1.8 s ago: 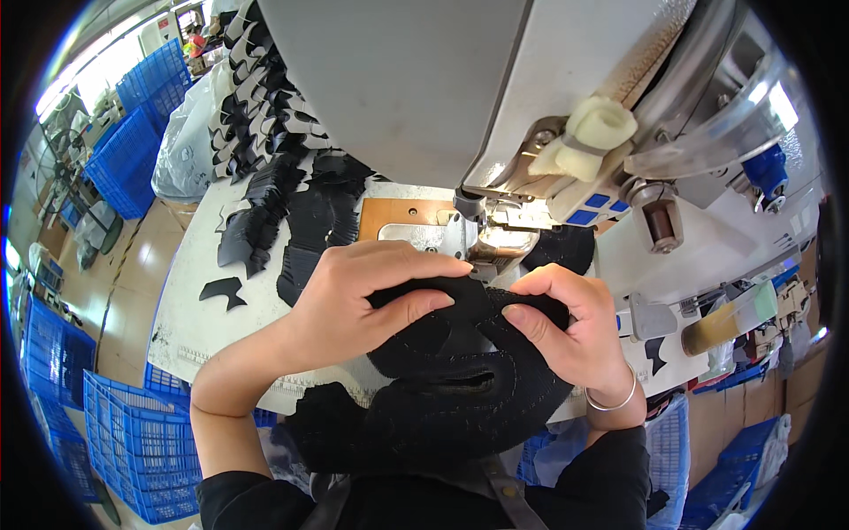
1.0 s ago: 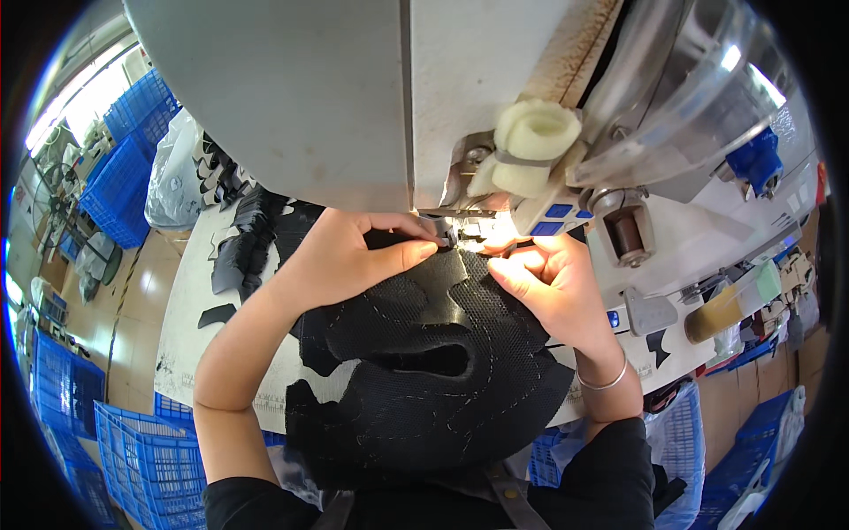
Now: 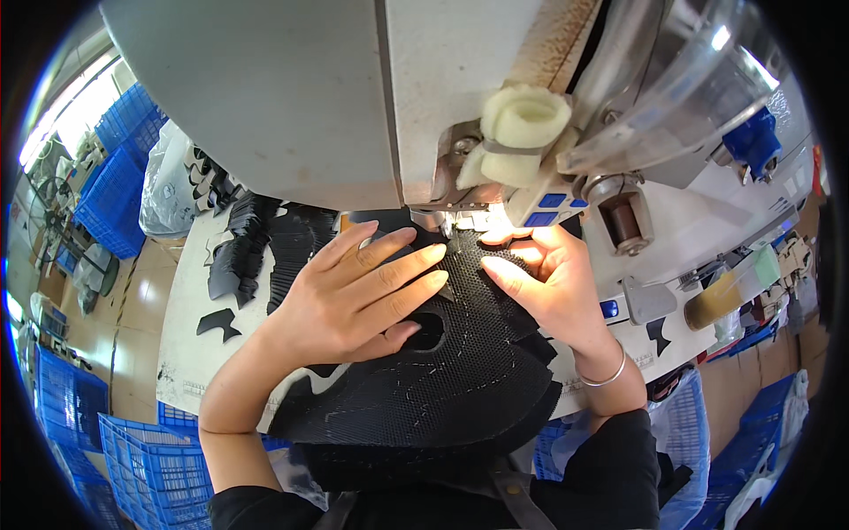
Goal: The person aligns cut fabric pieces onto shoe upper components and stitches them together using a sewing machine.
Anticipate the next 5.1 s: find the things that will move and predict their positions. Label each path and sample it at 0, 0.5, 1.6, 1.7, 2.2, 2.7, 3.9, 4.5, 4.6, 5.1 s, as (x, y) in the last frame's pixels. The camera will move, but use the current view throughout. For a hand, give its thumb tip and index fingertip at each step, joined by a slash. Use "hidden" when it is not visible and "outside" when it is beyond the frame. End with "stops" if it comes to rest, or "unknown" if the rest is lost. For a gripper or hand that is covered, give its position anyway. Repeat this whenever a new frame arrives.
black mesh shoe upper: (458, 351) (457, 339) (465, 324) (424, 362) (421, 328) (414, 328) (441, 321) (440, 306) (453, 306) (439, 306)
small black notched fabric piece: (435, 272) (427, 251) (431, 263) hidden hidden hidden hidden hidden hidden hidden
long curved black fabric overlay: hidden hidden hidden hidden (428, 258) (426, 256) (444, 259) (419, 243) (418, 237) (444, 247)
left hand: (402, 312)/(431, 277) (399, 287)/(421, 270) (398, 276)/(417, 255) (406, 288)/(425, 260) (432, 230)/(430, 222) (398, 322)/(389, 240) (404, 346)/(386, 255) (395, 341)/(383, 270) (433, 342)/(431, 280) (405, 291)/(431, 262)
right hand: (486, 263)/(497, 286) (493, 268)/(484, 247) (541, 252)/(546, 250) (469, 315)/(472, 271) (510, 270)/(487, 264) (507, 268)/(481, 244) (515, 255)/(490, 251) (509, 251)/(485, 240) (500, 255)/(481, 243) (460, 290)/(458, 276)

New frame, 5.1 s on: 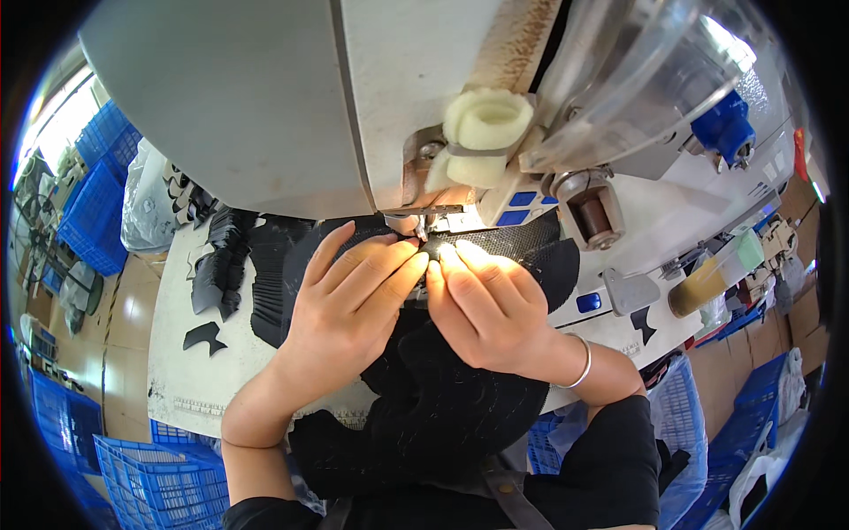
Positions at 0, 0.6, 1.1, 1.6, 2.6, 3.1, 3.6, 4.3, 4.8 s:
black mesh shoe upper: (424, 305) (487, 270) (408, 326) (414, 326) (397, 310) (372, 296) (382, 280) (407, 308) (399, 306)
long curved black fabric overlay: (427, 246) (423, 248) (421, 260) (402, 253) (365, 240) (358, 226) (368, 224) (358, 243) (348, 244)
left hand: (390, 292)/(414, 262) (388, 271)/(402, 244) (389, 266)/(403, 243) (401, 269)/(433, 241) (337, 321)/(367, 277) (272, 331)/(279, 262) (273, 324)/(266, 291) (280, 347)/(279, 323) (261, 314)/(261, 295)
right hand: (444, 288)/(442, 275) (418, 299)/(426, 271) (463, 344)/(425, 300) (455, 315)/(453, 315) (478, 295)/(461, 280) (445, 289)/(444, 285) (454, 287)/(446, 265) (506, 264)/(480, 240) (516, 263)/(489, 244)

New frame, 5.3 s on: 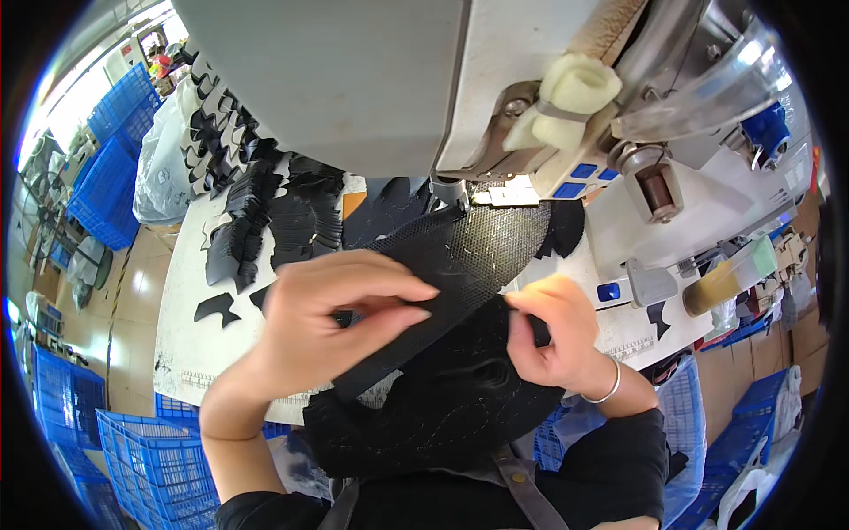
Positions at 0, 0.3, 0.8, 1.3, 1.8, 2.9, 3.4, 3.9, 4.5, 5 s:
black mesh shoe upper: (451, 265) (477, 242) (488, 240) (482, 239) (425, 278) (415, 281) (402, 280) (421, 225) (476, 236) (481, 228)
long curved black fabric overlay: (385, 329) (462, 286) (467, 286) (464, 285) (453, 300) (462, 291) (447, 272) (472, 231) (453, 223) (445, 219)
left hand: (404, 312)/(416, 288) (442, 281)/(461, 264) (443, 280)/(462, 259) (438, 278)/(447, 252) (444, 250)/(415, 249) (450, 229)/(454, 228) (453, 224)/(441, 213) (430, 272)/(452, 242) (404, 219)/(431, 221) (410, 205)/(434, 210)
right hand: (519, 307)/(517, 289) (470, 314)/(478, 316) (469, 308)/(470, 319) (474, 289)/(481, 324) (481, 286)/(492, 327) (496, 253)/(503, 292) (489, 237)/(488, 273) (473, 290)/(479, 289) (509, 263)/(503, 247) (499, 266)/(492, 248)

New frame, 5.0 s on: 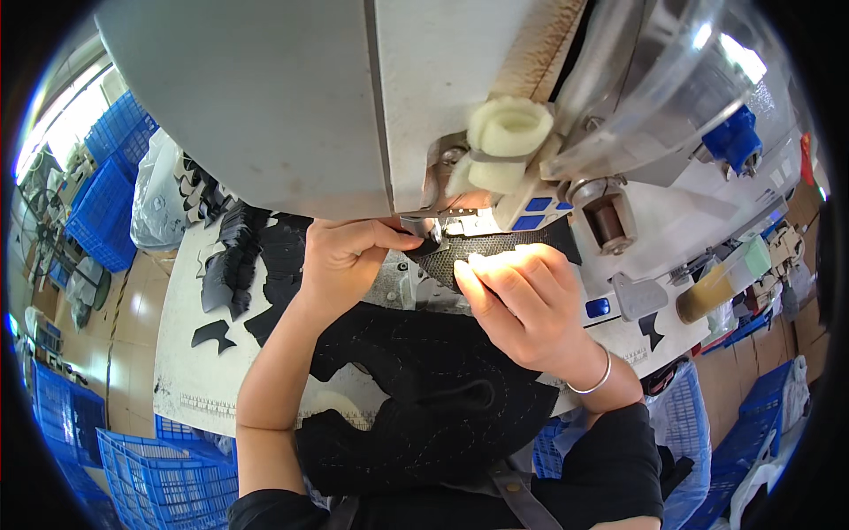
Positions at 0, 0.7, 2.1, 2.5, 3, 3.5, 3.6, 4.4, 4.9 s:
black mesh shoe upper: (458, 254) (366, 260) hidden hidden hidden hidden hidden hidden hidden
black mesh shoe upper: (471, 395) (471, 395) (470, 396) (430, 393) (422, 380) (442, 382) (448, 381) (442, 346) (444, 346)
small black notched fabric piece: (212, 334) (212, 334) (218, 335) (211, 341) (244, 351) (419, 334) (428, 332) (411, 274) (418, 266)
left hand: (388, 234)/(411, 239) (395, 296)/(425, 275) (223, 350)/(211, 325) (211, 353)/(200, 330) (236, 358)/(231, 341) (408, 318)/(416, 289) (408, 314)/(420, 287) (411, 228)/(407, 202) (394, 301)/(421, 273)
right hand: (478, 291)/(469, 275) (485, 276)/(468, 255) (495, 372)/(499, 306) (501, 364)/(517, 331) (491, 321)/(482, 295) (470, 323)/(469, 300) (470, 320)/(469, 294) (475, 243)/(498, 274) (470, 275)/(467, 242)

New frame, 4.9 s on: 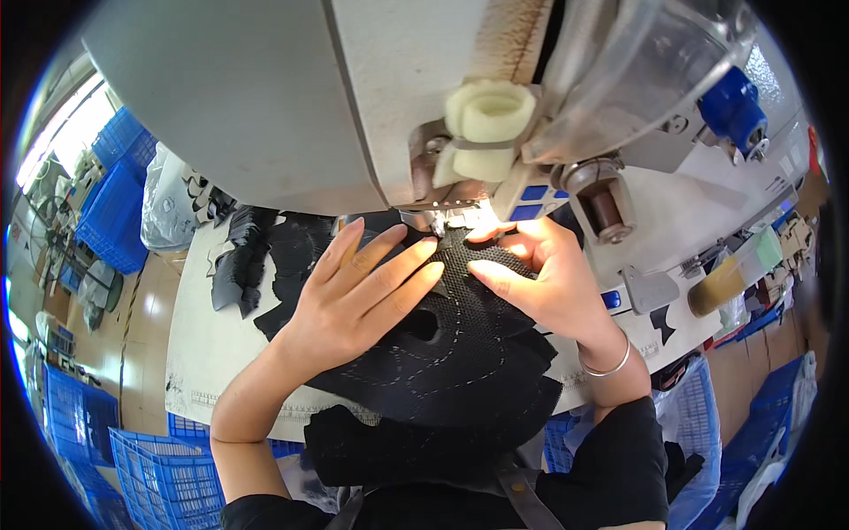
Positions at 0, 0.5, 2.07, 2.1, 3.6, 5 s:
black mesh shoe upper: (451, 338) (456, 325) (450, 320) (450, 314) (489, 260) (432, 314)
left hand: (403, 294)/(429, 266) (393, 274)/(416, 249) (411, 325)/(387, 248) (409, 320)/(385, 244) (403, 262)/(418, 238) (413, 253)/(423, 234)
right hand: (478, 268)/(475, 235) (486, 263)/(487, 243) (511, 256)/(492, 241) (509, 258)/(490, 241) (439, 290)/(444, 258) (467, 309)/(462, 290)

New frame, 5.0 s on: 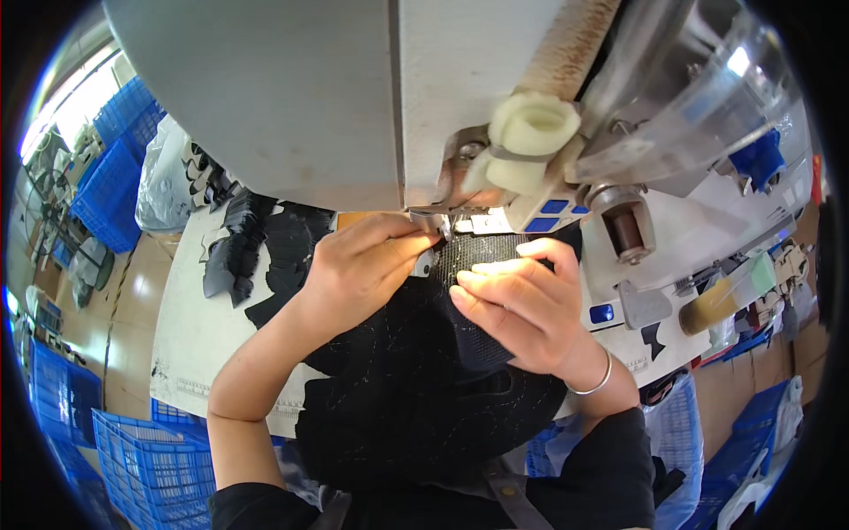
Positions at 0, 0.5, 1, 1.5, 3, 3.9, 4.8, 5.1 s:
black mesh shoe upper: (431, 318) (412, 309) (399, 295) (404, 291) (418, 300) (405, 309) (413, 263) (402, 255)
long curved black fabric overlay: hidden (395, 226) (367, 222) (373, 218) hidden hidden hidden hidden
long curved black fabric overlay: hidden hidden (291, 306) (272, 236) (434, 332) (441, 322) (421, 297) (465, 256)
left hand: (416, 255)/(428, 236) (366, 273)/(383, 263) (291, 332)/(276, 321) (264, 243)/(267, 230) (433, 283)/(417, 244) (450, 257)/(450, 254) (420, 262)/(400, 220) (424, 300)/(446, 271)
right hand: (469, 315)/(465, 296) (475, 308)/(466, 302) (497, 284)/(482, 264) (507, 364)/(492, 354) (466, 315)/(467, 359) (482, 288)/(474, 325) (473, 266)/(466, 298) (477, 286)/(476, 295)

